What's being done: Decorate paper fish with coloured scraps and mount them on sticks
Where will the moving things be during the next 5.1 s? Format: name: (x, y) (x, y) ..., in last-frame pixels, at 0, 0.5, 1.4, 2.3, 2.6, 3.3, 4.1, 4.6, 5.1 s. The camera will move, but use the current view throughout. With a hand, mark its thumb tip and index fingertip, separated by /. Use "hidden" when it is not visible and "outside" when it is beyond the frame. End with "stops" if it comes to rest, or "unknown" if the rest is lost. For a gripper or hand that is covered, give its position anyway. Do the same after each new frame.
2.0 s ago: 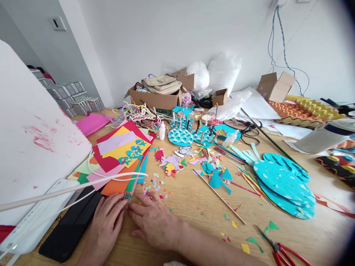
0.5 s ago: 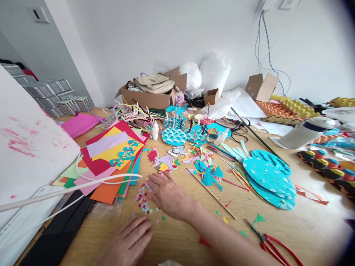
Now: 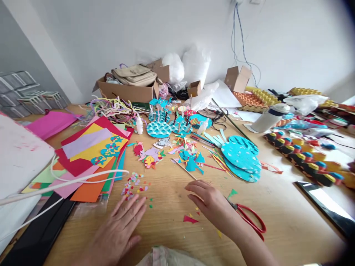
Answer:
red-handled scissors: (242, 213) (242, 213) (241, 213) (258, 203) (264, 204) stops
wooden stick: (186, 171) (186, 171) (186, 171) (197, 175) (205, 182) (228, 171) (232, 172) stops
yellow and red paper offcuts: (192, 217) (192, 217) (212, 210) (208, 201) (208, 201) (208, 201) (211, 175) stops
left hand: (139, 229)/(149, 208) (150, 226)/(159, 204) outside/(233, 255) (182, 177)/(191, 177) (187, 175)/(192, 178) (201, 191)/(209, 190) (211, 209)/(217, 195) (151, 153)/(156, 149) (152, 151)/(155, 150)
right hand: (189, 195)/(183, 192) (209, 232)/(200, 228) (242, 215)/(236, 210) (262, 205)/(257, 206) (223, 198)/(217, 196) (233, 183)/(229, 185) (237, 183)/(233, 185) (195, 185)/(192, 189) (188, 183)/(185, 187)

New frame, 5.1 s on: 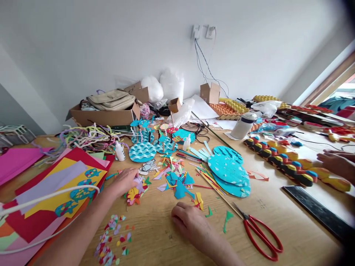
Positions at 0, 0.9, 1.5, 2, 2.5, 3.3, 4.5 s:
lilac paper fish: (138, 182) (150, 196) (153, 204) (154, 208) (155, 214) (157, 205) (155, 204)
left hand: (134, 181)/(138, 180) (152, 188)/(149, 188) (148, 201)/(145, 203) (148, 208)/(149, 204) (141, 213)/(149, 203) (130, 180)/(137, 180) unknown
right hand: (177, 217)/(175, 224) (156, 199)/(159, 205) (164, 199)/(165, 204) (164, 199)/(166, 204) (167, 205)/(166, 207) (169, 202)/(166, 195) (169, 206)/(163, 200)

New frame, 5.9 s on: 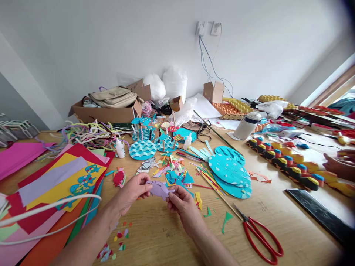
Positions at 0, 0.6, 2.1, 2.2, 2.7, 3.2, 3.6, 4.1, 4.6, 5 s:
lilac paper fish: (160, 192) (131, 161) (140, 174) (140, 173) (141, 174) (138, 164) (137, 164) (136, 165) (134, 164) (132, 163)
lilac paper fish: (155, 187) (124, 162) (133, 175) (134, 174) (136, 174) (130, 163) (128, 164) (128, 165) (125, 165) (125, 165)
yellow paper fish: hidden hidden (168, 192) (162, 195) (160, 207) (159, 221) stops
left hand: (154, 185)/(150, 185) (126, 164)/(122, 161) (131, 178)/(134, 171) (131, 178)/(136, 171) (132, 177)/(137, 171) (131, 166)/(133, 159) (129, 165)/(129, 156) (128, 166)/(128, 157) (126, 166)/(125, 157) (126, 166)/(124, 157)
right hand: (168, 192)/(169, 193) (157, 199)/(151, 195) (165, 192)/(160, 194) (166, 197)/(162, 199) (167, 206)/(162, 209) (156, 203)/(153, 201) (146, 180)/(144, 174) (145, 178)/(143, 175) (147, 177)/(145, 176) (153, 170)/(150, 170)

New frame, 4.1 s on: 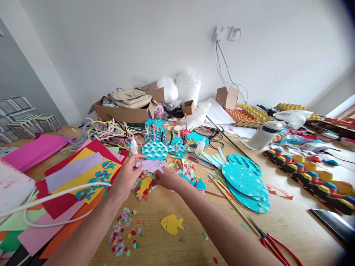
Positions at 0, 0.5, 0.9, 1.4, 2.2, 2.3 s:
lilac paper fish: (152, 166) (150, 164) (148, 164) (150, 175) (150, 179) (150, 179)
lilac paper fish: (145, 165) (142, 164) (141, 164) (145, 174) (147, 178) (147, 178)
green paper fish: hidden hidden (160, 171) (174, 168) (176, 207) (175, 206)
left hand: (146, 166)/(145, 157) (144, 166)/(142, 157) (144, 165)/(141, 157) (144, 175)/(147, 167) (166, 260)/(175, 231) (165, 261)/(175, 232)
right hand: (158, 179)/(155, 176) (160, 178)/(157, 177) (166, 172)/(163, 172) (181, 172)/(180, 171) (187, 203)/(182, 204) (186, 203)/(181, 204)

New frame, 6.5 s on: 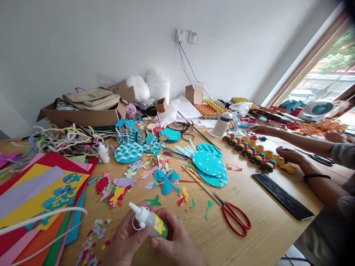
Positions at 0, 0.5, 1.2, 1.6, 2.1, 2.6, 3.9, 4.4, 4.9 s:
glue bottle with yellow label: (151, 221) (157, 217) (171, 202) (161, 209) (157, 211) (154, 212) (156, 216) (159, 207) (157, 211)
left hand: (147, 224)/(149, 206) (156, 221)/(156, 206) (134, 253)/(146, 231) (140, 250)/(146, 230) (138, 253)/(146, 232) (136, 254)/(146, 233) (138, 254)/(148, 231) (141, 252)/(149, 233) (143, 253)/(150, 232)
right hand: (154, 248)/(153, 223) (163, 231)/(163, 212) (172, 207)/(173, 194) (154, 218)/(157, 203) (150, 219)/(154, 210) (145, 219)/(149, 214) (147, 223)/(149, 214) (151, 213)/(155, 209) (149, 216)/(153, 212)

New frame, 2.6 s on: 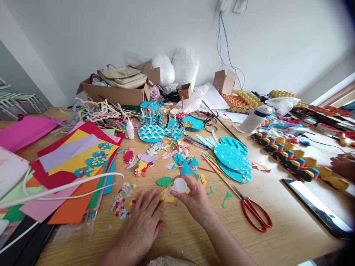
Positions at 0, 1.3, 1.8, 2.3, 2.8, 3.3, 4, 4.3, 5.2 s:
left hand: (156, 216)/(166, 203) (157, 217)/(167, 202) (161, 216)/(168, 203) (162, 217)/(169, 203) (165, 219)/(169, 203) (164, 218)/(169, 203) (161, 216)/(166, 203) (157, 216)/(165, 203) (157, 216)/(165, 204)

